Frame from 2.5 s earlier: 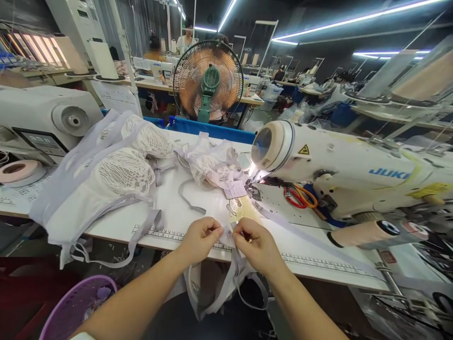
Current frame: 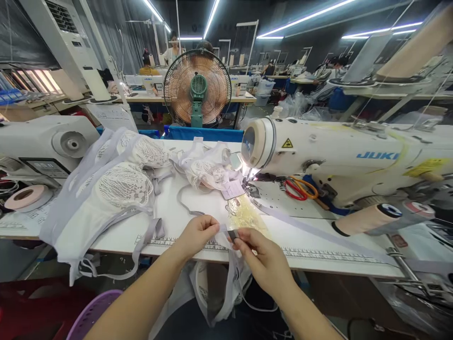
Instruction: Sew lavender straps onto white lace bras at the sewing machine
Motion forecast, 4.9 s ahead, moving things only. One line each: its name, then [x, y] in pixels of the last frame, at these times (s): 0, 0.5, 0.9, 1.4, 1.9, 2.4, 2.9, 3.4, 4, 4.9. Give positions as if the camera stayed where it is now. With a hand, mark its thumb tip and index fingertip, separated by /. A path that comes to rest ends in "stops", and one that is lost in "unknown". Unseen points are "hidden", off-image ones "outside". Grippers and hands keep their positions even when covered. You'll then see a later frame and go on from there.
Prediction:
white lace bra with lavender trim: [216, 279] [232, 262] [229, 277] [230, 301] [234, 299] [232, 296] [237, 294] stops
small flat metal blade: [233, 234] [235, 242] [237, 248] [239, 257] [239, 255] [233, 262] [241, 254] [240, 254] stops
left hand: [221, 226]/[218, 232] [242, 263]/[231, 256] [224, 250]/[223, 263] [232, 251]/[231, 252] [235, 251]/[234, 251] [235, 247]/[233, 250] stops

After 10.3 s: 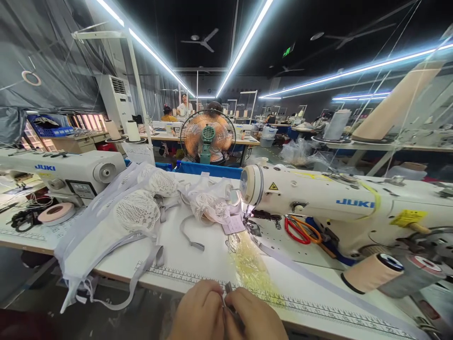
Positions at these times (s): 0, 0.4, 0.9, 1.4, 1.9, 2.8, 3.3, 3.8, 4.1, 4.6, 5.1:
white lace bra with lavender trim: hidden hidden outside outside outside [233, 318] [220, 308] [104, 209] [153, 230] [189, 245] [200, 245]
small flat metal blade: [228, 288] [228, 290] [230, 285] [232, 290] [242, 274] [254, 220] hidden hidden hidden hidden hidden
left hand: [214, 303]/[223, 306] [215, 308]/[219, 316] [227, 304]/[223, 304] [225, 302]/[224, 302] [237, 301]/[234, 302] [208, 282]/[224, 278] [200, 257]/[200, 256] unknown
right hand: [232, 311]/[227, 315] [232, 308]/[227, 315] [232, 305]/[233, 312] [236, 302]/[241, 318] [246, 290]/[245, 299] [258, 233]/[249, 230] [254, 248]/[254, 253] [160, 147]/[162, 167] unknown

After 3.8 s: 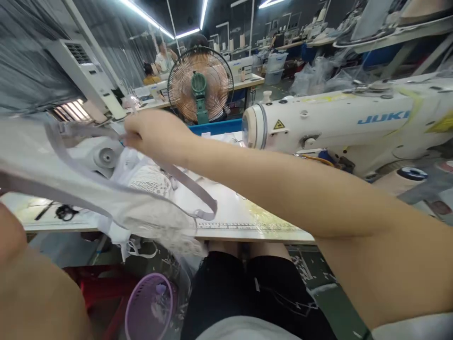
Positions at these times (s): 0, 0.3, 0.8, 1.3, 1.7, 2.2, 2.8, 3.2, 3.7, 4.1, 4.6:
white lace bra with lavender trim: [99, 194] [161, 200] [202, 204] [211, 201] [212, 203] [214, 202] [212, 201] stops
small flat metal blade: hidden hidden hidden hidden hidden [279, 213] [256, 211] stops

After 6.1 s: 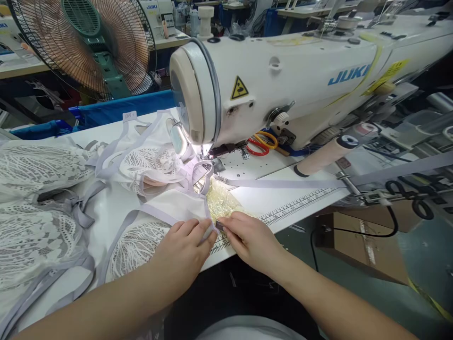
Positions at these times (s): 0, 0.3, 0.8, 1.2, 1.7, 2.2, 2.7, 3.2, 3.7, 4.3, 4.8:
white lace bra with lavender trim: [154, 230] [155, 230] [155, 230] [155, 229] [155, 227] [155, 233] [151, 256] [144, 260] [143, 260] [147, 255] [145, 256]
small flat metal blade: [219, 226] [220, 227] [219, 226] [221, 225] [227, 228] [228, 220] [233, 231] [214, 233] [208, 234] [211, 235] [218, 239]
left hand: [204, 248]/[217, 233] [203, 248]/[217, 233] [203, 248]/[217, 234] [203, 249]/[217, 234] [203, 247]/[217, 233] [212, 234]/[211, 239] [212, 242]/[212, 238] [204, 251]/[206, 248] [203, 249]/[207, 251] stops
right hand: [227, 229]/[218, 231] [228, 230]/[223, 235] [225, 227]/[220, 234] [229, 228]/[221, 233] [231, 230]/[224, 235] [235, 224]/[226, 222] [239, 232]/[234, 236] [220, 229]/[212, 232] [214, 227]/[205, 233] [218, 229]/[219, 237] [225, 233]/[230, 242]

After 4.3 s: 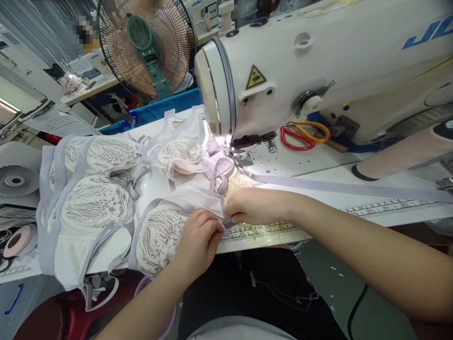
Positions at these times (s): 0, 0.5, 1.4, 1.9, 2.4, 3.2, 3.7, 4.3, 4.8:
white lace bra with lavender trim: [171, 225] [170, 225] [168, 229] [167, 233] [166, 233] [157, 239] [162, 234] [159, 238] [158, 239]
small flat metal blade: [228, 223] [234, 228] [242, 214] hidden hidden hidden hidden [238, 224] [242, 225]
left hand: [221, 231]/[224, 233] [220, 231]/[224, 234] [218, 233]/[219, 234] [213, 237]/[214, 242] [217, 238]/[217, 243] [214, 242]/[214, 247] stops
right hand: [235, 218]/[236, 226] [242, 224]/[246, 233] [249, 217]/[252, 214] [221, 233]/[223, 241] [231, 243]/[228, 249] [236, 232]/[244, 245] [226, 235]/[235, 248] [239, 234]/[250, 252] [235, 252]/[234, 257]

